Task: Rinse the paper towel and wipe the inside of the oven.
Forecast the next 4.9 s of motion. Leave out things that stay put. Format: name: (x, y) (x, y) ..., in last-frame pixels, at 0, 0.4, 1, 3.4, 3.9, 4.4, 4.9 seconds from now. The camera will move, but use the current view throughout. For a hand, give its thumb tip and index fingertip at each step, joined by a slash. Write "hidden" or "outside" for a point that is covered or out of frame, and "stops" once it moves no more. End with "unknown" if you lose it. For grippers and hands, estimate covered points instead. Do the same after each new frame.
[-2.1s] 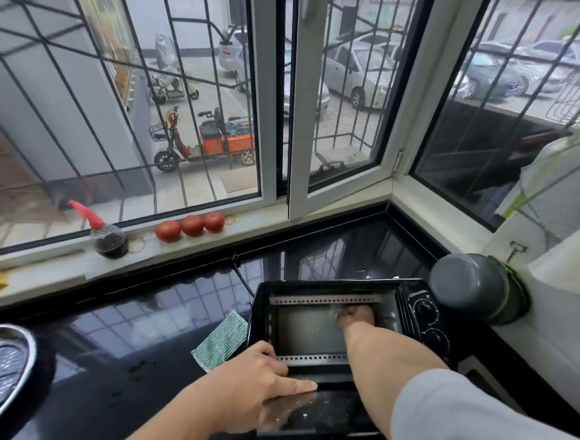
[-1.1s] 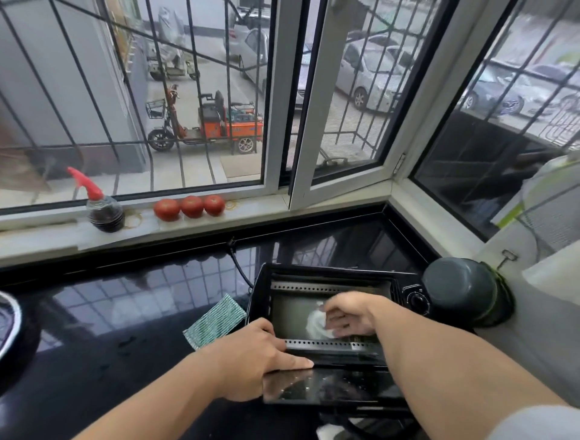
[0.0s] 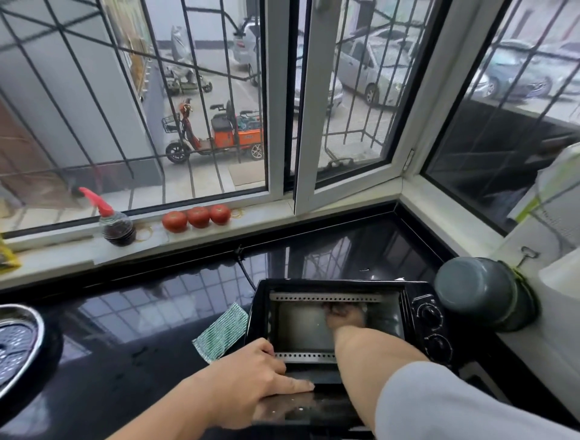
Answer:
black toaster oven: (344, 331) (347, 329) (347, 318) (329, 320) (335, 321) (333, 332) (314, 328)
white paper towel: (344, 308) (331, 303) hidden (328, 292) (302, 296) (281, 300) (374, 268)
left hand: (284, 382)/(316, 372) (287, 381)/(318, 365) (293, 373)/(320, 358) (280, 374)/(314, 366) (287, 366)/(312, 366) (286, 384)/(315, 369) (276, 365)/(318, 356)
right hand: (338, 307)/(347, 304) (332, 311)/(344, 303) (297, 306)/(289, 296) (336, 291)/(357, 285) unknown

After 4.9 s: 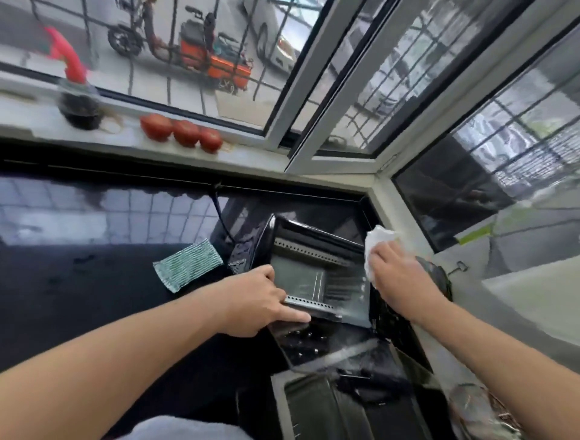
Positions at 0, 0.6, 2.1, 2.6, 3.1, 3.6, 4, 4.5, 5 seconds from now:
black toaster oven: (319, 281) (308, 275) (307, 273) (313, 272) (312, 274) (312, 276) (319, 276) (319, 276) (315, 274)
white paper towel: (376, 245) (345, 299) (350, 286) (316, 286) (356, 300) (320, 290) (330, 288) (344, 286) (361, 284)
left hand: (274, 306)/(317, 305) (274, 308)/(313, 307) (275, 307)/(314, 304) (272, 310)/(310, 307) (275, 305)/(314, 304) (274, 313)/(312, 309) (272, 312)/(307, 311) (270, 313)/(305, 312) (279, 302)/(318, 301)
right hand: (387, 277)/(376, 264) (370, 309)/(364, 291) (356, 301)/(355, 291) (334, 294)/(316, 289) (371, 320)/(370, 305) (349, 298)/(338, 299) (332, 297)/(322, 298) (337, 300)/(329, 302) (399, 295)/(375, 293)

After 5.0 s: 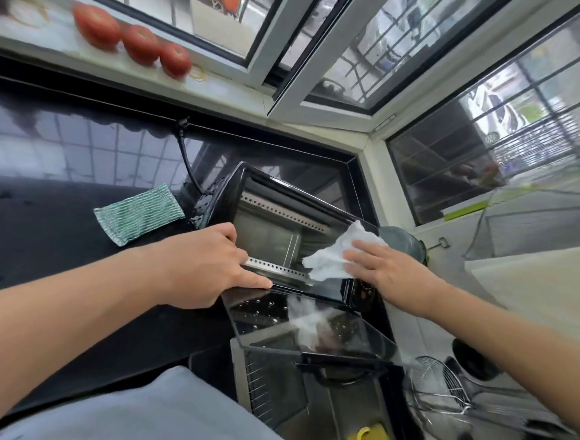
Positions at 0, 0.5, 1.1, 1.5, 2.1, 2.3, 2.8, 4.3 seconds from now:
black toaster oven: (285, 240) (283, 238) (285, 241) (287, 243) (288, 238) (285, 237) (285, 236) (290, 258)
white paper towel: (337, 255) (338, 278) (324, 266) (296, 253) (290, 248) (319, 238) (325, 237) (304, 261)
left hand: (238, 270)/(286, 272) (238, 271)/(283, 274) (238, 269)/(285, 272) (228, 287)/(272, 287) (239, 272)/(284, 269) (239, 266)/(286, 266) (246, 266)/(287, 268) (221, 293)/(263, 297)
right hand: (377, 272)/(351, 266) (375, 287)/(343, 288) (350, 279)/(339, 276) (320, 266)/(310, 269) (318, 272)/(303, 267) (325, 265)/(331, 251) (336, 255)/(341, 242) (321, 276)/(309, 268)

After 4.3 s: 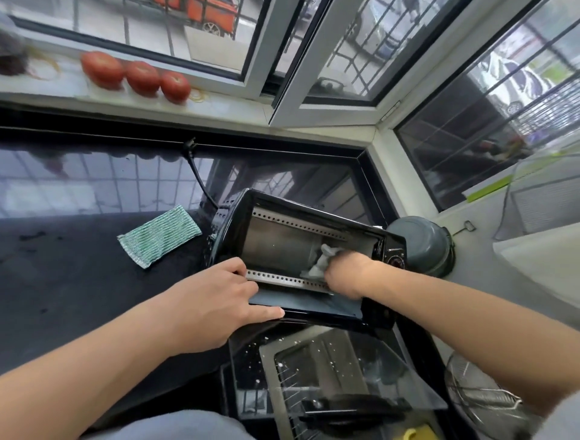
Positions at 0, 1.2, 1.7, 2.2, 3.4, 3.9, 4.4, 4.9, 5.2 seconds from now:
black toaster oven: (304, 261) (308, 259) (298, 233) (302, 235) (303, 235) (306, 235) (305, 232) (297, 222) (299, 225)
white paper towel: (321, 262) (323, 307) (292, 323) (297, 319) (220, 326) (284, 297) (302, 289) (235, 248) (295, 262)
left hand: (239, 303)/(281, 303) (239, 301)/(258, 287) (226, 273)/(247, 262) (187, 323)/(195, 300) (172, 351)/(198, 334) (192, 345)/(202, 328) (182, 335)/(198, 323) (164, 300)/(180, 289) (163, 301)/(178, 294)
right hand: (341, 275)/(327, 269) (347, 334)/(326, 314) (298, 339)/(293, 340) (265, 334)/(286, 309) (192, 377)/(211, 331) (265, 302)/(277, 278) (286, 303)/(306, 279) (210, 254)/(215, 226) (277, 279)/(293, 258)

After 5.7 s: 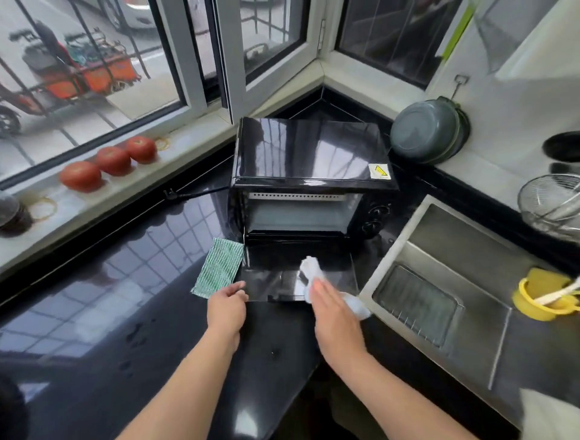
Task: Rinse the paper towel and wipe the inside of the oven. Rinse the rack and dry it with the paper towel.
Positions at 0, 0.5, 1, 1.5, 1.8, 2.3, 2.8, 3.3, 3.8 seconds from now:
white paper towel: (319, 279) (332, 258) (259, 233) (261, 229) (261, 235) (257, 231) (326, 217) (346, 242) (350, 276)
left hand: (243, 296)/(249, 284) (242, 294)/(246, 299) (240, 297)/(244, 299) (242, 295)/(245, 296) (242, 295)/(246, 297) (241, 293)/(246, 296) (241, 295)/(245, 296) (242, 292)/(246, 295) (242, 289)/(241, 298)
right hand: (323, 308)/(314, 281) (327, 278)/(327, 264) (258, 232)/(251, 240) (259, 228)/(253, 233) (262, 225)/(246, 231) (257, 227)/(249, 227) (317, 247)/(315, 232) (356, 269)/(340, 254) (352, 304)/(342, 295)

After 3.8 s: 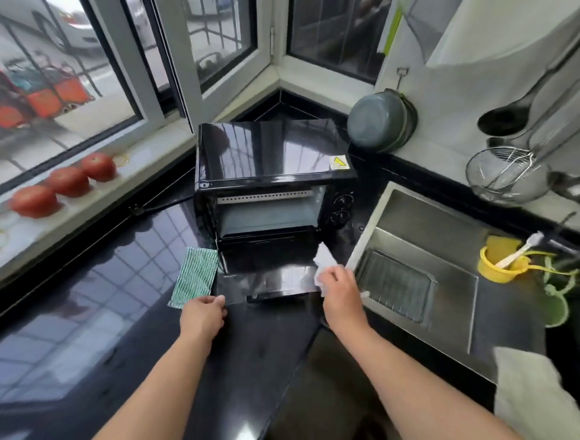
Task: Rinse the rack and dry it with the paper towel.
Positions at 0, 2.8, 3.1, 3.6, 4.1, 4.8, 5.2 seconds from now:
black toaster oven: (274, 183) (360, 172) stops
white paper towel: (325, 265) (458, 235) (453, 252) (452, 252) (478, 276) (484, 274) (488, 273)
metal wire rack: (394, 289) (440, 248) (427, 255) (426, 259) (448, 256) (450, 261) (440, 260)
left hand: (220, 294)/(220, 304) (432, 238)/(435, 241) (417, 242)/(419, 245) (418, 248)/(419, 250) (446, 249)/(449, 245) (456, 262)/(464, 266) (401, 229)/(408, 225)
right hand: (331, 291)/(320, 284) (458, 240)/(455, 238) (456, 253)/(450, 247) (460, 237)/(449, 242) (467, 258)/(462, 258) (474, 264)/(462, 265) (484, 256)/(473, 258)

